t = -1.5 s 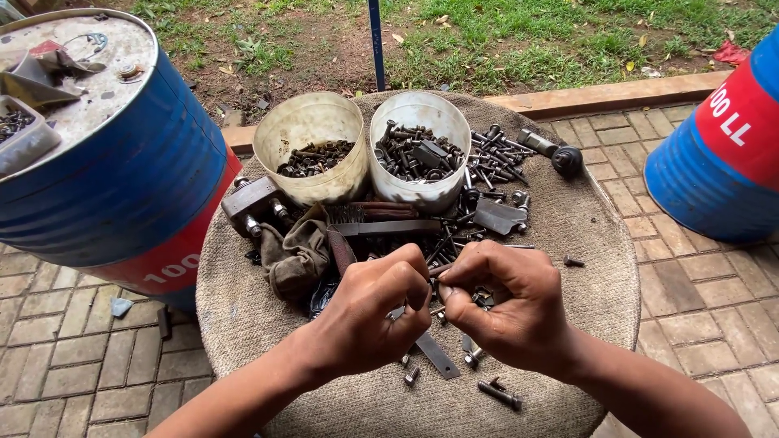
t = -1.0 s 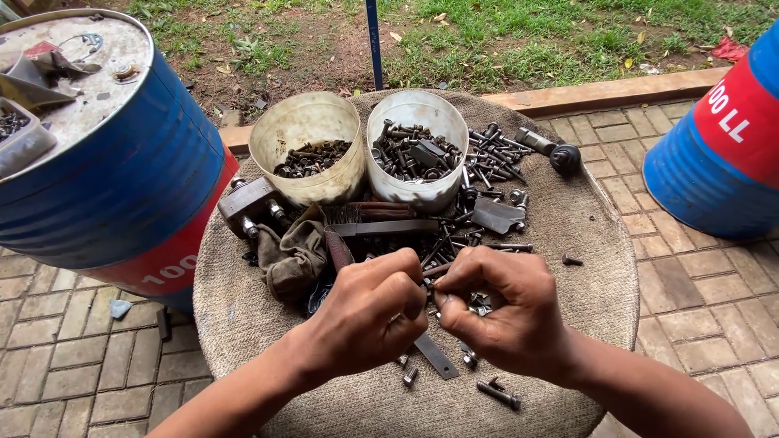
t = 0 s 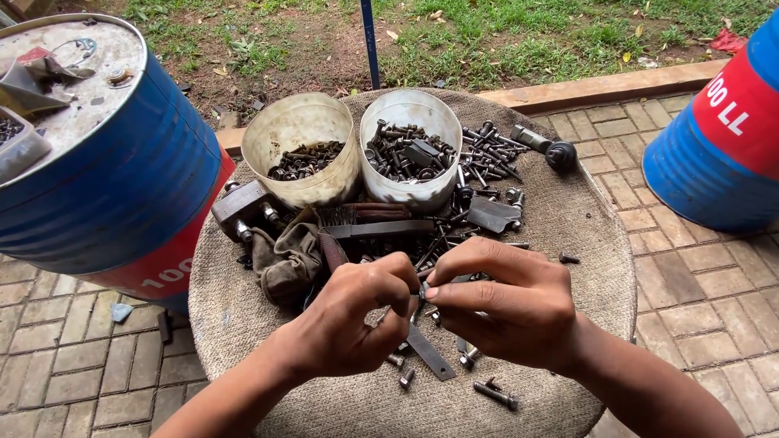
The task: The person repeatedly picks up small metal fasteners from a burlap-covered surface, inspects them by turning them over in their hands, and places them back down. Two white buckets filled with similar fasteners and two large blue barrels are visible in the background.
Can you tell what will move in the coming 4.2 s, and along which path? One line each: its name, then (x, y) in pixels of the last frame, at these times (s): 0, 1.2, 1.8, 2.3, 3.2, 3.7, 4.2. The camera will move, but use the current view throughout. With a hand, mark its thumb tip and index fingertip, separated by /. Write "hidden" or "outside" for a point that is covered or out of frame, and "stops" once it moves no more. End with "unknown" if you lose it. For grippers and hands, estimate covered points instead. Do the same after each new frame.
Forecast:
left hand: (405, 301)/(403, 304) (423, 320)/(413, 307) (412, 293)/(418, 278) (409, 299)/(404, 272) (413, 290)/(423, 264) (417, 304)/(443, 287) (420, 292)/(441, 269)
right hand: (435, 308)/(429, 298) (430, 282)/(441, 279) (419, 296)/(415, 284) (423, 306)/(413, 294) (423, 303)/(419, 284) (427, 297)/(439, 293) (429, 277)/(446, 267)

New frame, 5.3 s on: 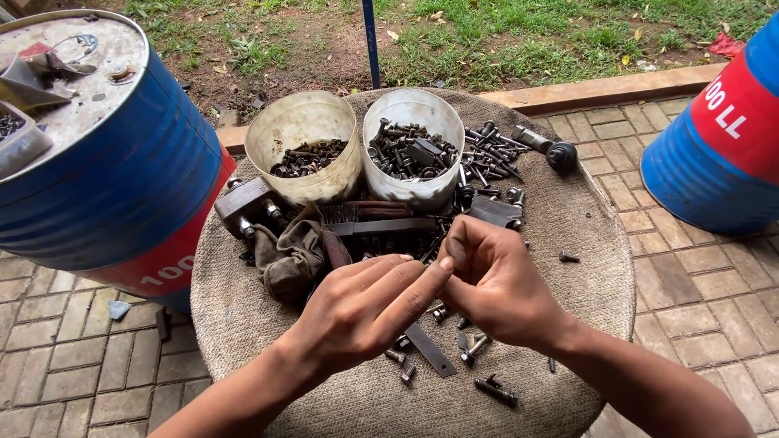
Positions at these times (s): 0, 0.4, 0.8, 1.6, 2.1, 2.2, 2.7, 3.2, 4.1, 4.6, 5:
left hand: (428, 286)/(444, 260) (428, 287)/(444, 260) (427, 303)/(444, 273) (427, 307)/(454, 285) (419, 300)/(449, 278) (417, 303)/(450, 285) (422, 316)/(454, 301) (419, 312)/(447, 295) (412, 310)/(437, 295) (412, 285)/(418, 263) (403, 276)/(417, 258)
right hand: (424, 271)/(459, 272) (424, 272)/(456, 275) (440, 245)/(448, 225) (430, 287)/(437, 290) (431, 282)/(442, 272) (425, 289)/(441, 280) (430, 304)/(446, 288) (439, 289)/(438, 276) (448, 297)/(448, 288) (428, 299)/(419, 294) (419, 284)/(431, 286)

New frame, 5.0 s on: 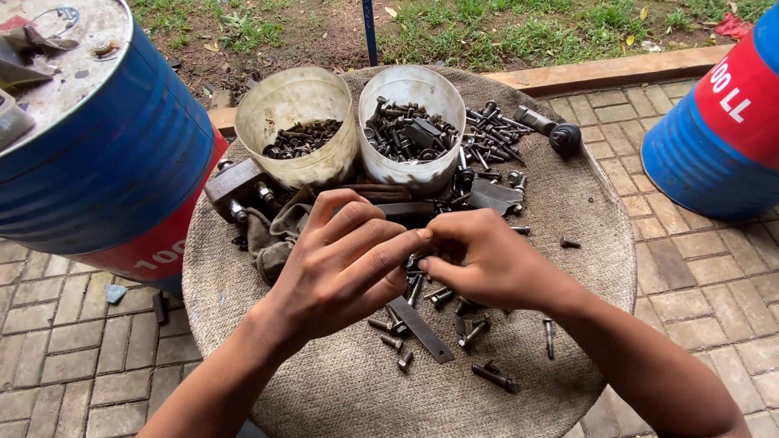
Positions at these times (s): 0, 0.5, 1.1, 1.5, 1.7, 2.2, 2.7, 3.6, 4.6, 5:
small dark metal bolt: (414, 260) hidden hidden hidden (424, 253) (423, 245) (420, 241) (431, 264) (416, 252) (414, 257)
left hand: (407, 254)/(422, 236) (411, 258)/(420, 237) (414, 274)/(429, 248) (421, 282)/(430, 249) (376, 253)/(399, 209) (420, 257)/(426, 247) (414, 254)/(408, 245) (417, 273)/(426, 288) (419, 262)/(420, 250) (408, 255)/(408, 252)
right hand: (421, 263)/(434, 266) (424, 261)/(426, 257) (425, 272)/(425, 266) (426, 274)/(429, 267) (432, 262)/(429, 245) (430, 259)/(432, 239) (424, 242)/(423, 226) (436, 242)/(437, 277) (425, 262)/(422, 249) (416, 264)/(417, 255)

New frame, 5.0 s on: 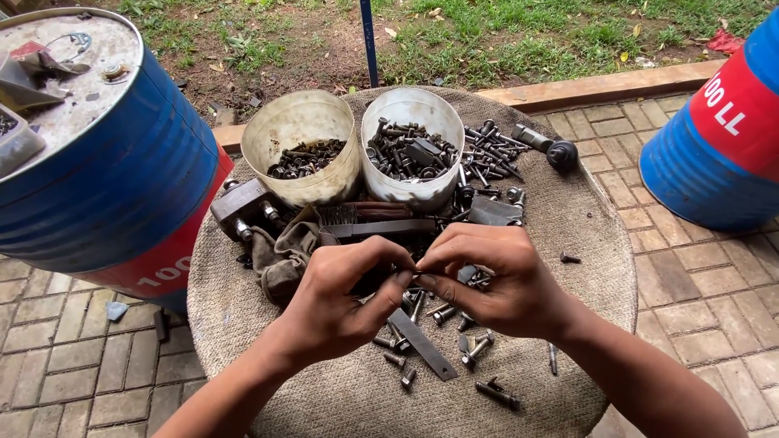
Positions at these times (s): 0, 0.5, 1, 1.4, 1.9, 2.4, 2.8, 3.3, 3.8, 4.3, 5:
small dark metal bolt: (415, 276) (442, 289) (418, 295) (417, 262) (411, 277) (422, 302) (421, 301) (425, 277) hidden hidden hidden
left hand: (409, 274)/(409, 272) (392, 262)/(423, 258) (414, 282)/(426, 266) (406, 285)/(420, 231) (430, 284)/(420, 243) (428, 323)/(436, 270) (429, 313)/(431, 268) (419, 295)/(421, 261) (423, 299)/(449, 270) (412, 316)/(446, 288) (417, 319)/(445, 292)
right hand: (417, 283)/(418, 274) (433, 302)/(447, 294) (416, 312)/(427, 300) (426, 287)/(440, 278) (421, 291)/(441, 288) (431, 289)/(436, 283) (436, 278)/(434, 264) (439, 290)/(437, 271) (428, 288)/(435, 287) (420, 296)/(440, 298) (418, 295)/(446, 296)

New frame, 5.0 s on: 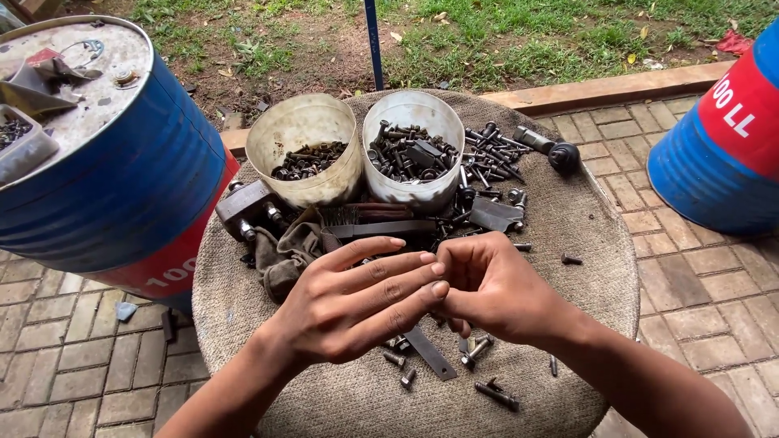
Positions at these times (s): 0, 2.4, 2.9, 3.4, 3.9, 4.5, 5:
small dark metal bolt: hidden (477, 269) (463, 245) (450, 252) (435, 256) (415, 270) (426, 281)
left hand: (415, 317)/(443, 291) (303, 374)/(381, 345) (378, 235)/(408, 207) (423, 263)/(410, 259) (432, 282)/(433, 229) (426, 281)/(419, 239) (422, 280)/(431, 253)
right hand: (419, 295)/(446, 296) (459, 280)/(449, 265) (450, 265)/(443, 250) (439, 273)/(432, 260) (429, 282)/(423, 272) (426, 292)/(428, 274) (435, 289)/(430, 281)

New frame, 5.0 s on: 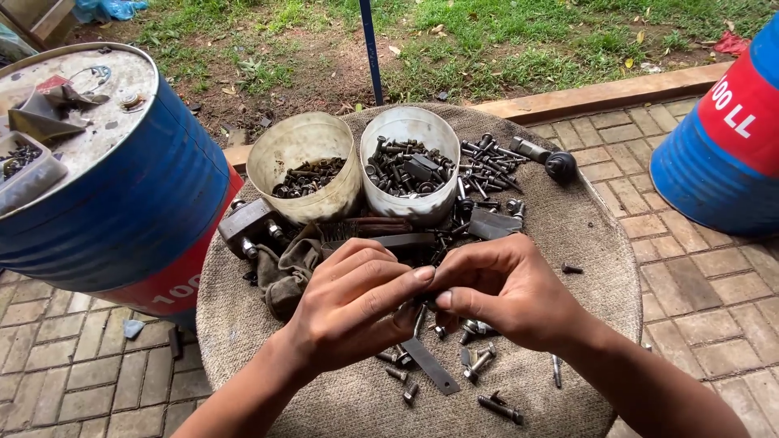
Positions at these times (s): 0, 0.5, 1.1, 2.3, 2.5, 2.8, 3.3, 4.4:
left hand: (420, 296)/(427, 269) (422, 299)/(435, 268) (423, 304)/(438, 273) (426, 302)/(450, 276) (426, 302)/(450, 276) (424, 304)/(451, 278) (425, 303)/(450, 276) (419, 297)/(444, 270)
right hand: (434, 304)/(429, 295) (431, 294)/(437, 289) (437, 295)/(448, 295) (431, 287)/(453, 295) (431, 288)/(454, 295) (432, 287)/(455, 294) (430, 292)/(453, 297) (441, 287)/(452, 273)

